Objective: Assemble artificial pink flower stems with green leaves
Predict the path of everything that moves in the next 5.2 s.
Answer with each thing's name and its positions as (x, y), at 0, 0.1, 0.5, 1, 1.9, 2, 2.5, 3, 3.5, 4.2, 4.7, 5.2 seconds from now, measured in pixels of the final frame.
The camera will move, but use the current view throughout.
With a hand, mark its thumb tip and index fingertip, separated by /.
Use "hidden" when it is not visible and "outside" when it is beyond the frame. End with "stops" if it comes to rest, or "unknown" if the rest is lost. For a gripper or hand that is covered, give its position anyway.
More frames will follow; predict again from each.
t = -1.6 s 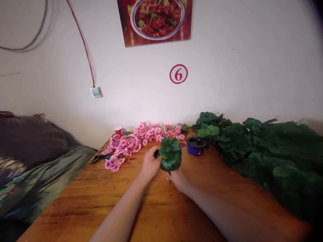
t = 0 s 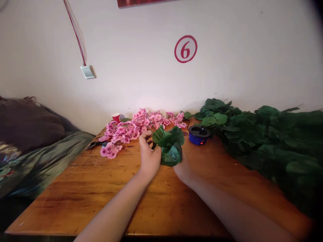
artificial green leafy stem: (169, 145) (169, 146) (166, 145) (166, 146) (164, 150) (164, 150) (165, 151) (167, 147) (164, 148) (165, 146) (170, 144) (173, 143)
left hand: (162, 144)/(152, 134) (158, 140)/(151, 134) (150, 133)/(148, 129) (155, 134)/(156, 136) (162, 139)/(152, 141) (163, 139)/(154, 141) (165, 140)/(151, 143) (167, 143)/(160, 138) (163, 142)/(154, 142) (156, 136)/(160, 135) (167, 146)/(167, 134) (170, 143)/(171, 147)

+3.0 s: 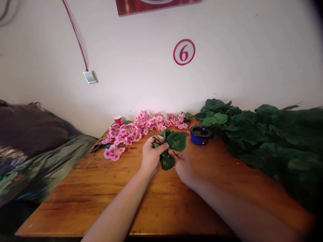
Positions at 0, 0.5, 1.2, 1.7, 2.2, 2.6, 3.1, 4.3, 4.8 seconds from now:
artificial green leafy stem: (169, 147) (167, 148) (168, 147) (172, 144) (176, 144) (173, 145) (170, 146) stops
left hand: (170, 144)/(162, 139) (165, 143)/(157, 143) (158, 138)/(162, 136) (170, 147)/(169, 135) (172, 144)/(174, 147) (169, 145)/(170, 149) (167, 146)/(165, 150) (165, 144)/(164, 147) (168, 147)/(166, 148)
right hand: (168, 150)/(164, 154) (166, 154)/(168, 162) (166, 152)/(168, 160) (170, 147)/(171, 154) (175, 147)/(174, 152) (172, 148)/(176, 157) (170, 149)/(174, 159) (166, 154)/(171, 159) (168, 153)/(172, 159)

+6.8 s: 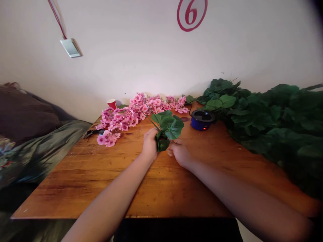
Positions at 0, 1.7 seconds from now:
left hand: (159, 132)/(156, 137) (160, 130)/(163, 133)

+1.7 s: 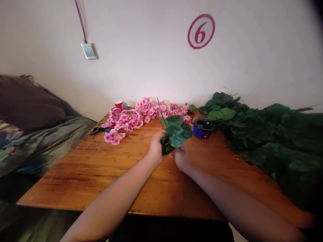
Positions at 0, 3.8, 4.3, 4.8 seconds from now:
artificial green leafy stem: (174, 134) (174, 139) (172, 140) (175, 141)
left hand: (167, 133)/(169, 136) (168, 130)/(168, 128) (165, 136)/(169, 126) (170, 136)/(175, 133)

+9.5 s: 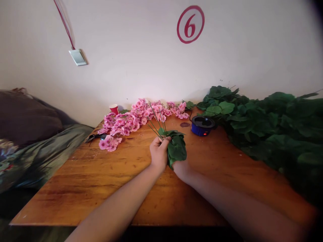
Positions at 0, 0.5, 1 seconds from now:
left hand: (170, 137)/(167, 145) (167, 134)/(166, 142) (166, 135)/(167, 136)

